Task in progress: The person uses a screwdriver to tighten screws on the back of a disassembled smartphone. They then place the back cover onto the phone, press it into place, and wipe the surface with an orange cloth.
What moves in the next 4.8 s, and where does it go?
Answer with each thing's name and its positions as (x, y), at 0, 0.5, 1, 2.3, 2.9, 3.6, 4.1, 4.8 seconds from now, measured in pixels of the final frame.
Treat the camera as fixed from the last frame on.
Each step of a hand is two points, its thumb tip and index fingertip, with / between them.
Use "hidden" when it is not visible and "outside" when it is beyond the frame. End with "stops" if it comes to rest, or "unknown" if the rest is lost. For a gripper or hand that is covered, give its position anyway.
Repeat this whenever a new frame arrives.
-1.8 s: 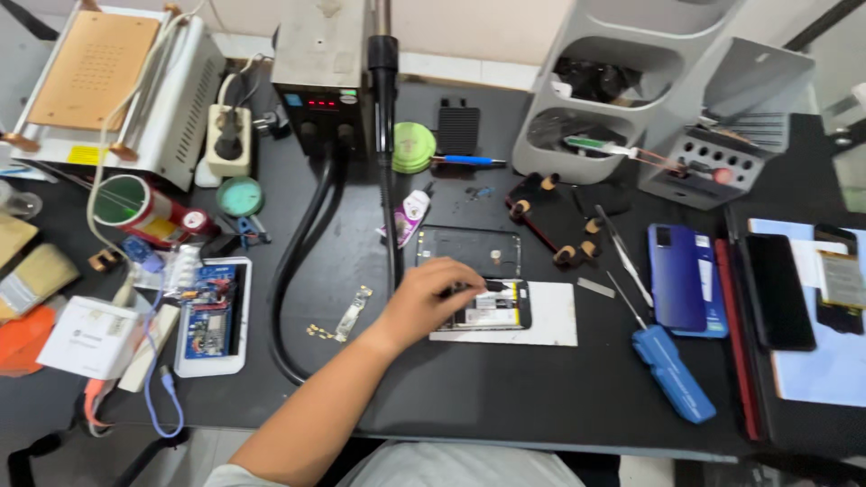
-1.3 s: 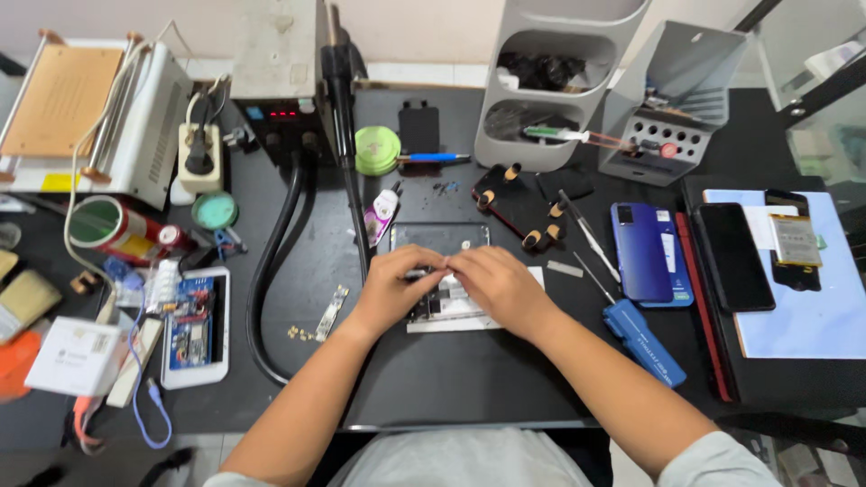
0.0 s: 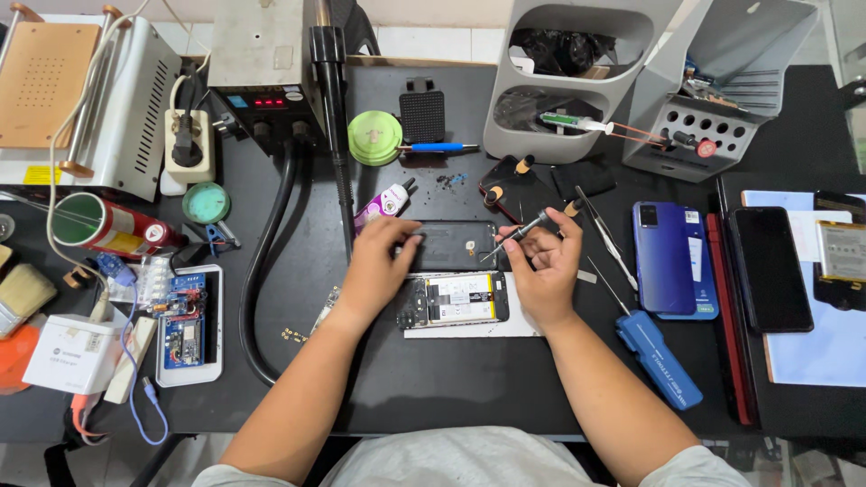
precision screwdriver: (517, 234) (517, 233) (527, 239) (503, 263) (509, 262) (545, 262) (535, 271) (524, 282)
left hand: (420, 235)/(419, 224) (433, 227)/(425, 224) (450, 269)/(443, 262) (463, 283)/(454, 280) (461, 288)/(449, 281) (474, 333)/(475, 286) stops
right hand: (505, 241)/(544, 204) (503, 240)/(540, 203) (508, 249)/(551, 216) (488, 269)/(533, 246) (485, 270)/(535, 245) (529, 267)/(572, 246) (516, 269)/(553, 252) (504, 280)/(539, 263)

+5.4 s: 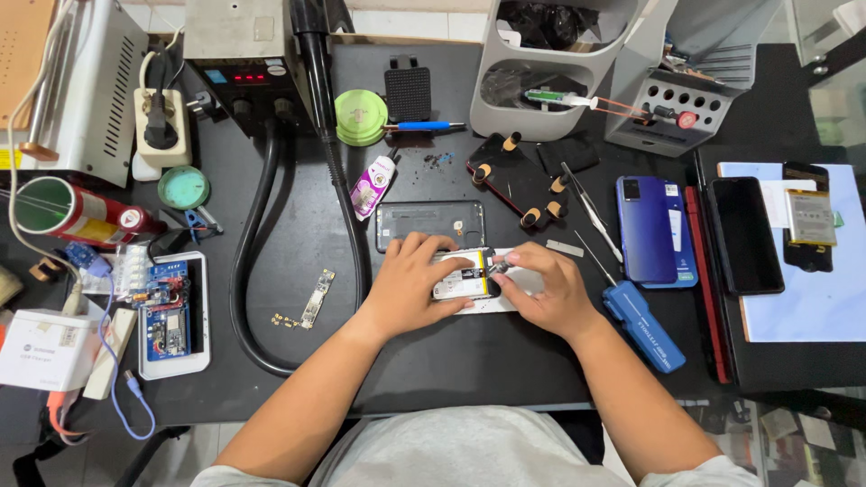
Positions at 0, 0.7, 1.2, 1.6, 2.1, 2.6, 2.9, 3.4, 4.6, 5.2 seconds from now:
disassembled smartphone: (449, 276) (447, 277) (447, 276) (445, 275) (446, 275) (446, 275) (446, 274) (452, 275) (449, 276) (447, 212)
precision screwdriver: (497, 268) (514, 263) (502, 275) (497, 277) (499, 276) (501, 274) (498, 278) (566, 273) (547, 293) (547, 293)
left hand: (470, 306)/(467, 264) (469, 306)/(468, 265) (470, 305)/(469, 264) (469, 303)/(470, 263) (468, 304)/(469, 264) (469, 304)/(469, 264) (469, 303)/(468, 263) (469, 307)/(465, 254) (441, 261)/(425, 225) (425, 234)/(406, 184)
right hand: (499, 277)/(513, 255) (495, 269)/(519, 251) (492, 276)/(515, 261) (492, 276)/(512, 257) (491, 271)/(514, 253) (492, 273)/(513, 254) (491, 274)/(514, 252) (554, 285)/(563, 261) (466, 301)/(452, 234) (451, 257)/(474, 205)

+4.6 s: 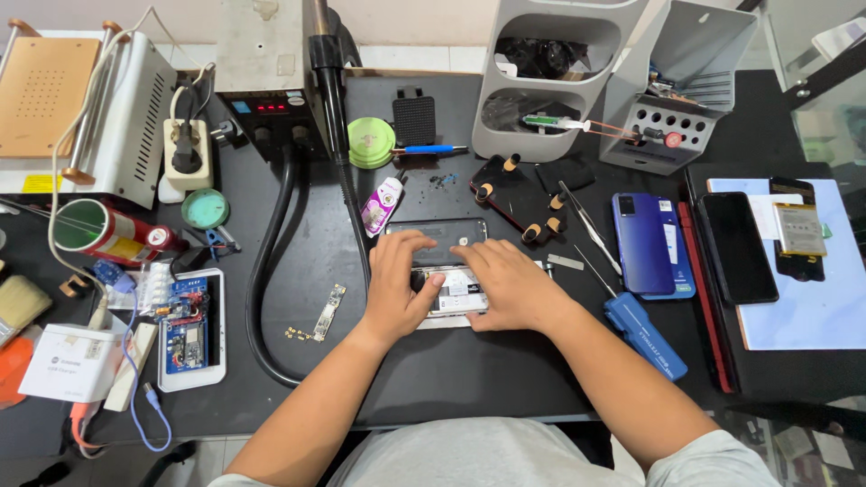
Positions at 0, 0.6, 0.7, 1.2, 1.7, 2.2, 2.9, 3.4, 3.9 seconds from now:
disassembled smartphone: (453, 291) (451, 230) (431, 231) (404, 234) (400, 230) (395, 232) (382, 223) (358, 220) (364, 220)
dark phone back cover: (437, 238) (441, 239) (442, 239) (445, 239) (486, 200) (478, 243) (536, 207) (467, 241) (462, 208)
left hand: (445, 276)/(430, 242) (430, 250)/(411, 204) (439, 257)/(423, 204) (394, 227)/(403, 201) (367, 214)/(408, 202) (360, 209)/(405, 198) (341, 214)/(388, 191) (312, 222)/(355, 189) (319, 220)/(360, 189)
right hand: (471, 316)/(456, 251) (455, 273)/(477, 223) (440, 269)/(450, 227) (468, 237)/(456, 204) (543, 191)/(535, 183) (507, 217)/(502, 210) (583, 178)/(581, 169) (497, 232)/(497, 221) (498, 209)/(499, 199)

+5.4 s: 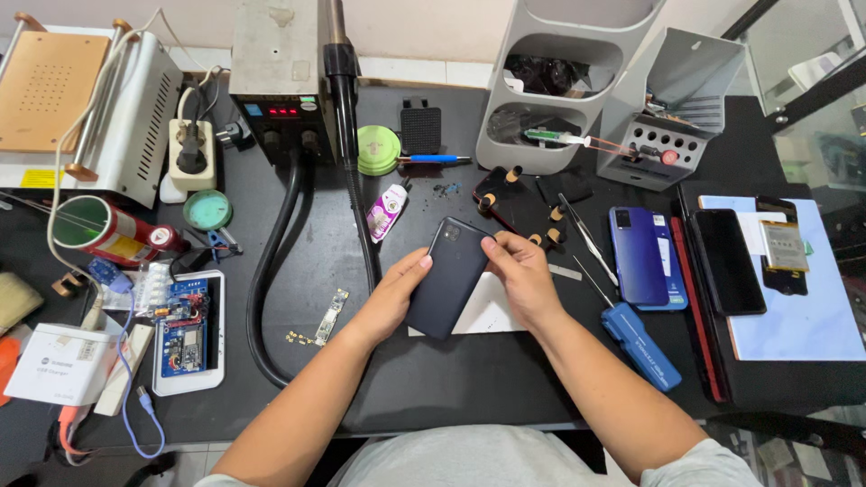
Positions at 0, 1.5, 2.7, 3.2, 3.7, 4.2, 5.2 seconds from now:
disassembled smartphone: (445, 281) (436, 261) (392, 256) (410, 265) (463, 235) (485, 223) (500, 223)
dark phone back cover: (448, 277) (437, 259) hidden hidden hidden hidden hidden
left hand: (432, 253)/(457, 248) (411, 237)/(437, 233) (414, 253)/(432, 223) (439, 274)/(454, 239) (314, 238)/(417, 207) (382, 216)/(412, 214) (447, 267)/(432, 232)
right hand: (483, 233)/(479, 249) (454, 292)/(451, 294) (448, 306)/(470, 270) (472, 269)/(464, 269) (520, 251)/(511, 248) (539, 242)/(528, 238) (553, 239)/(544, 235)

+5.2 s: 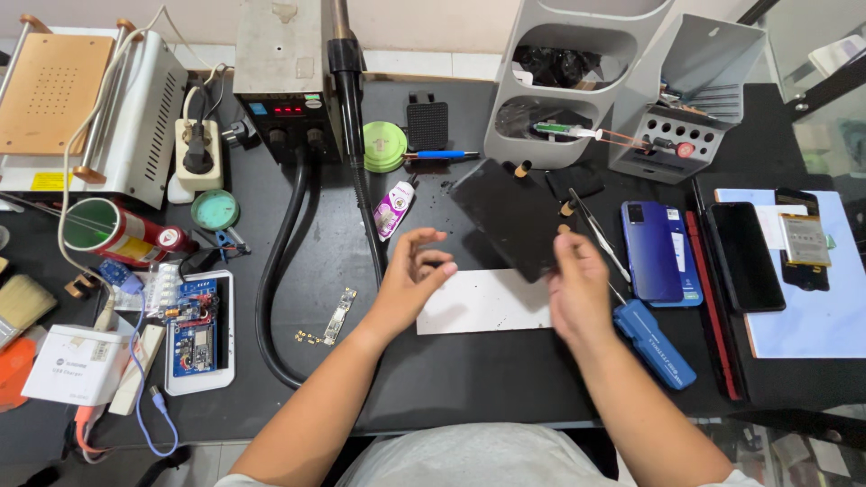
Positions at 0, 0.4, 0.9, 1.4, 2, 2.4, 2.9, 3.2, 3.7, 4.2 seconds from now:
disassembled smartphone: (509, 219) (465, 258) (483, 274) (462, 274) (321, 253) (332, 230) (328, 237) (323, 253) stops
left hand: (455, 264)/(440, 229) (451, 275)/(458, 263) (455, 298)/(464, 280) (438, 285)/(444, 257) (338, 267)/(293, 229) (355, 251)/(306, 210) (361, 259)/(317, 226) (295, 261)/(293, 225) (382, 284)/(365, 245) (475, 271)/(477, 268)
right hand: (563, 234)/(554, 230) (464, 295)/(483, 240) (455, 323)/(510, 253) (481, 295)/(484, 252) (332, 253)/(340, 238) (337, 228)/(361, 220) (335, 229)/(357, 215) (376, 288)/(367, 248) (505, 269)/(499, 245) (492, 304)/(485, 303)

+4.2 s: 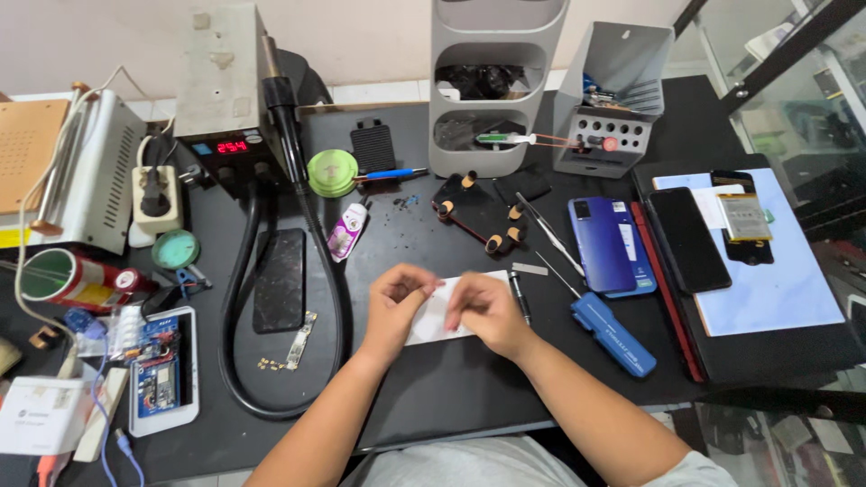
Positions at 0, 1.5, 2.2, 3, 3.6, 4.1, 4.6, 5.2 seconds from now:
black smartphone: (687, 238) (687, 238) (679, 225) (402, 251) (378, 271) (374, 262) (412, 251) (421, 257)
left hand: (437, 282)/(439, 278) (359, 253)/(377, 202) (531, 288)/(534, 260) (423, 260)/(420, 233) (381, 258)/(401, 251) (376, 258)/(377, 230) (423, 231)/(421, 216) (432, 243)/(423, 231)
right hand: (459, 312)/(452, 312) (411, 356)/(393, 261) (677, 260)/(704, 233) (431, 315)/(423, 290) outside (359, 379)/(356, 347) (429, 234)/(424, 216) (440, 245)/(436, 230)

